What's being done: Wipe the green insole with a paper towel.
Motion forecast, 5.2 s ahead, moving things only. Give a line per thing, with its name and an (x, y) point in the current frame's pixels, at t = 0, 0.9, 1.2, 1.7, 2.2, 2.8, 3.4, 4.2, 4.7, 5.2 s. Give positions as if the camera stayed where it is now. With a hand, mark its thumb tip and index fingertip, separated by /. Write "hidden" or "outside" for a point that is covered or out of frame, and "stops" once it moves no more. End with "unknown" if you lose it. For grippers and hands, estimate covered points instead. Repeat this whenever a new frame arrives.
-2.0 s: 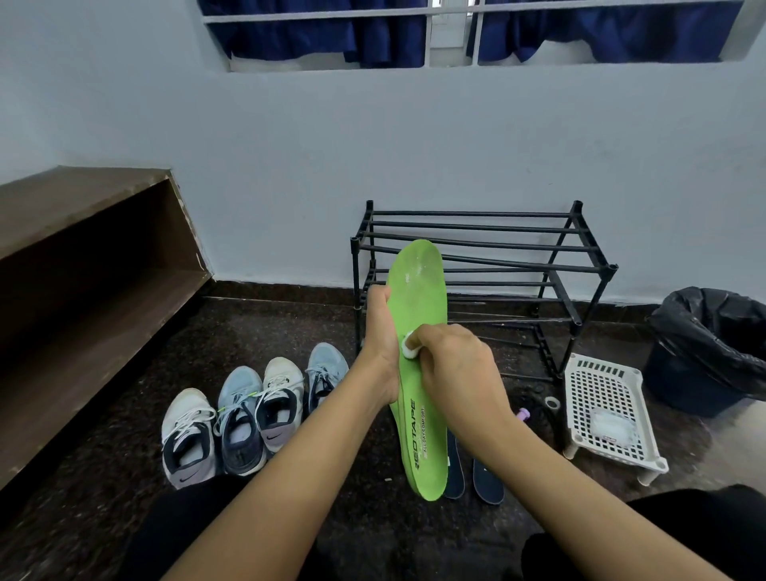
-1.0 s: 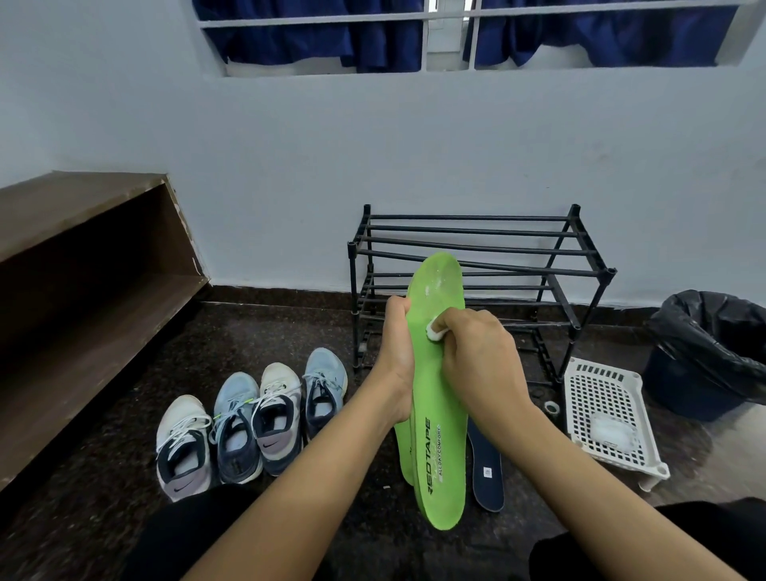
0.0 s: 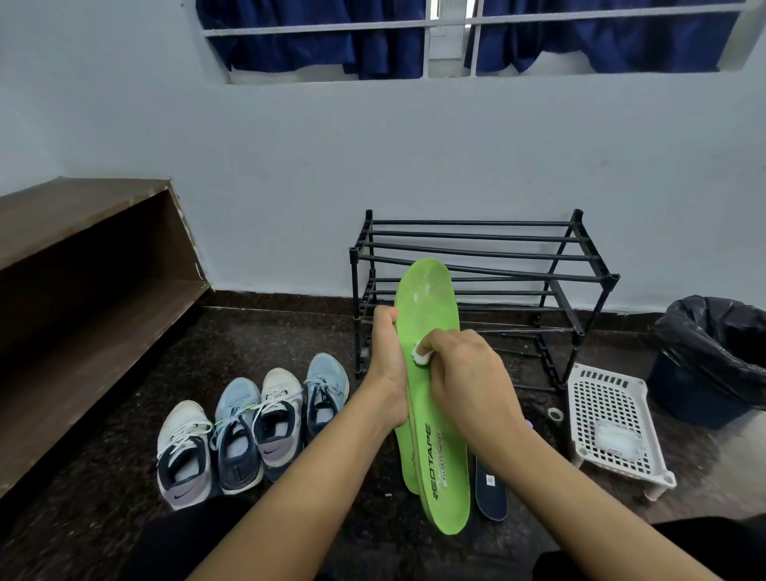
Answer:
green insole: (427, 395) (439, 398) (428, 393) (428, 392) (436, 395) (435, 400) (435, 399) (436, 408) (434, 404) (441, 416)
folded white paper towel: (420, 353) (440, 328) (420, 357) (417, 356) (432, 338) (429, 339) (419, 338) (417, 343) (417, 342) (423, 327)
left hand: (405, 314)/(425, 339) (419, 307)/(455, 334) (402, 301)/(446, 328) (405, 299)/(442, 329) (414, 304)/(449, 332) (413, 306)/(453, 335) (411, 305)/(454, 337) (415, 311)/(448, 347) (412, 306)/(449, 346) (421, 313)/(455, 350)
right hand: (441, 357)/(421, 351) (463, 338)/(440, 330) (439, 358)/(417, 353) (442, 363)/(419, 354) (456, 346)/(435, 337) (453, 348)/(431, 341) (441, 347)/(417, 334) (435, 349)/(411, 338) (430, 349)/(410, 336) (437, 338)/(420, 324)

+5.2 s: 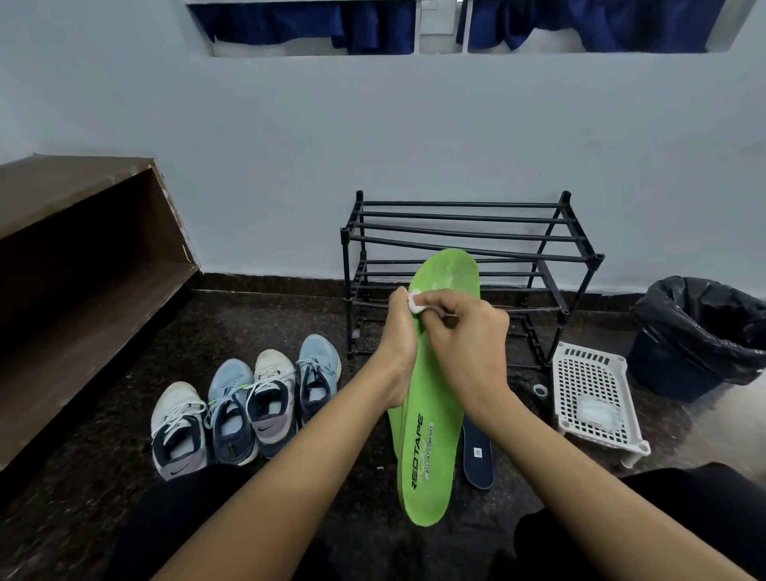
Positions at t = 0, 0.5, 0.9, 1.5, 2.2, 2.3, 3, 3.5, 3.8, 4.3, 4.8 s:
green insole: (431, 387) (434, 399) (432, 392) (426, 396) (434, 393) (440, 398) (441, 406) (441, 408) (432, 402) (440, 417) (444, 422)
folded white paper towel: (414, 302) (419, 302) (416, 311) (405, 326) (422, 312) (430, 307) (425, 307) (422, 310) (412, 318) (422, 308) (428, 309)
left hand: (412, 289)/(445, 325) (420, 301)/(453, 331) (417, 297)/(449, 330) (396, 287)/(442, 318) (417, 292)/(453, 323) (424, 297)/(458, 327) (425, 302)/(447, 328) (425, 300)/(446, 327) (411, 287)/(448, 322) (426, 300)/(450, 331) (434, 299)/(464, 331)
right hand: (428, 312)/(411, 299) (434, 309)/(417, 298) (430, 317)/(414, 306) (423, 333)/(401, 322) (439, 320)/(419, 309) (445, 315)/(425, 303) (443, 316)/(423, 304) (438, 318)/(421, 307) (429, 330)/(409, 316) (438, 316)/(421, 306) (441, 313)/(424, 304)

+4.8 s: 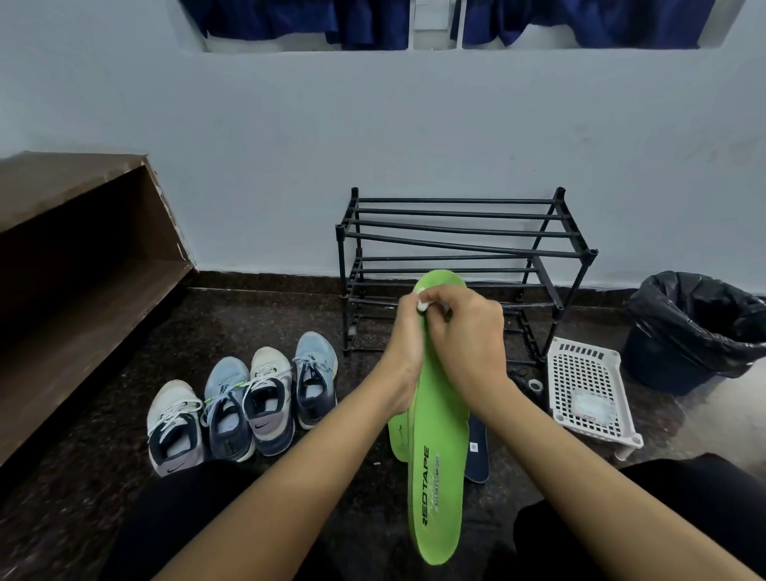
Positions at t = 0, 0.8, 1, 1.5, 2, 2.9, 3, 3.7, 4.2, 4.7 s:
green insole: (438, 416) (429, 411) (418, 394) (426, 410) (432, 411) (432, 405) (432, 403) (435, 412) (438, 413) (426, 404)
folded white paper towel: (423, 304) (415, 310) (401, 320) (412, 316) (420, 311) (406, 322) (412, 315) (421, 309) (422, 305) (413, 317)
left hand: (428, 295)/(458, 326) (416, 292)/(445, 325) (396, 278)/(430, 318) (410, 293)/(439, 329) (419, 297)/(446, 328) (403, 297)/(425, 324) (409, 295)/(432, 326) (415, 297)/(435, 327) (418, 300)/(438, 329) (408, 293)/(431, 324)
right hand: (435, 308)/(418, 299) (430, 317)/(411, 305) (416, 330)/(396, 317) (424, 323)/(405, 310) (431, 316)/(413, 305) (422, 328)/(402, 317) (429, 322)/(408, 311) (437, 313)/(418, 304) (436, 312)/(420, 303) (427, 321)/(409, 313)

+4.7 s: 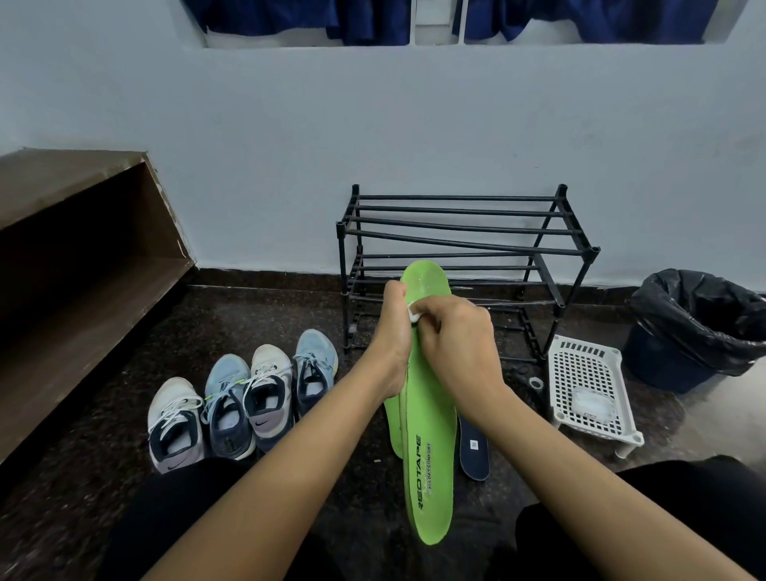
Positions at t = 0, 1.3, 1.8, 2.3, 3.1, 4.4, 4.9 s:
green insole: (427, 403) (426, 409) (436, 413) (444, 416) (435, 410) (426, 395) (433, 416)
folded white paper towel: (414, 315) (408, 328) (426, 306) (447, 289) (434, 290) (417, 306) (429, 290)
left hand: (410, 291)/(432, 322) (405, 289)/(434, 327) (417, 292)/(448, 323) (426, 297)/(466, 325) (421, 292)/(458, 320) (411, 285)/(438, 315) (423, 293)/(454, 325)
right hand: (428, 319)/(410, 310) (424, 331)/(403, 324) (445, 311)/(424, 302) (466, 293)/(447, 285) (453, 295)/(434, 285) (436, 309)/(413, 302) (445, 297)/(427, 287)

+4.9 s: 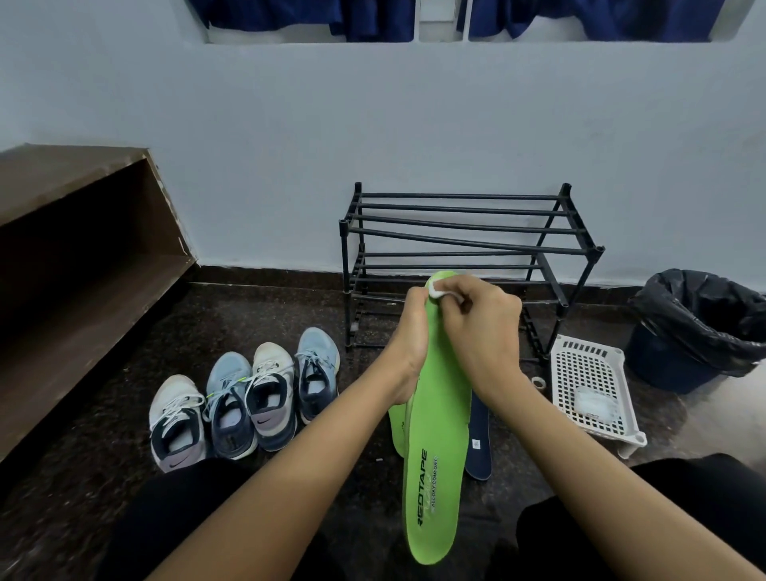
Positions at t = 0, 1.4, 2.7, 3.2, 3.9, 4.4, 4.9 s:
green insole: (438, 416) (419, 401) (392, 395) (387, 396) (389, 439) (376, 418) (365, 411)
folded white paper towel: (434, 289) (439, 328) (406, 356) (414, 386) (403, 432) (388, 407) (374, 399)
left hand: (429, 292)/(461, 325) (412, 288)/(440, 316) (376, 299)/(396, 321) (348, 325)/(376, 337) (340, 406)/(353, 417) (337, 422)/(343, 424) (337, 421)/(343, 423)
right hand: (451, 296)/(432, 286) (461, 328)/(438, 323) (428, 355)/(409, 348) (414, 396)/(408, 386) (403, 439)/(403, 431) (386, 410)/(389, 408) (373, 399)/(377, 401)

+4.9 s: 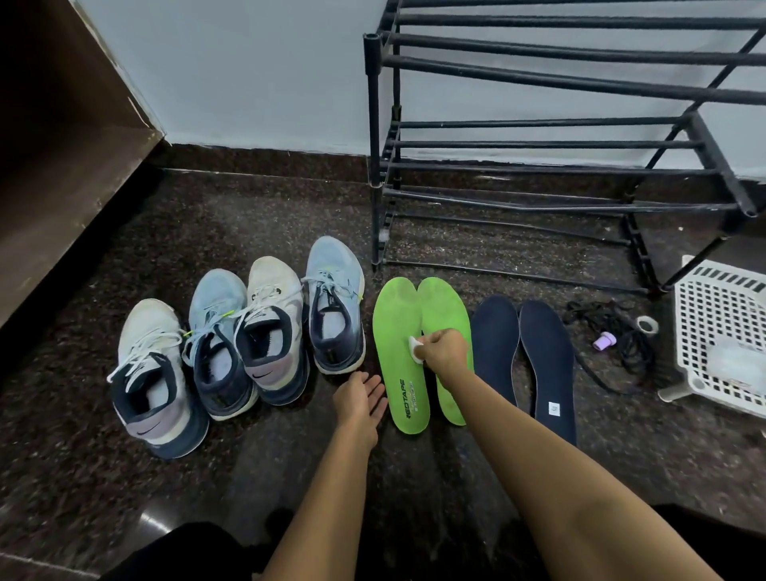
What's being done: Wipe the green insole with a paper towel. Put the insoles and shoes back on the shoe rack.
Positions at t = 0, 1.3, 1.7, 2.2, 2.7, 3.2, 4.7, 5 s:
green insole: (400, 355) (395, 322) stops
folded white paper towel: (415, 347) (649, 324) outside outside outside hidden hidden hidden
left hand: (363, 376)/(371, 375) (545, 339)/(552, 339) outside outside outside outside (502, 412)/(475, 404) (504, 395)/(492, 395)
right hand: (414, 345)/(420, 351) (646, 316)/(647, 325) outside outside outside outside (560, 411)/(575, 406) (562, 412)/(569, 409)

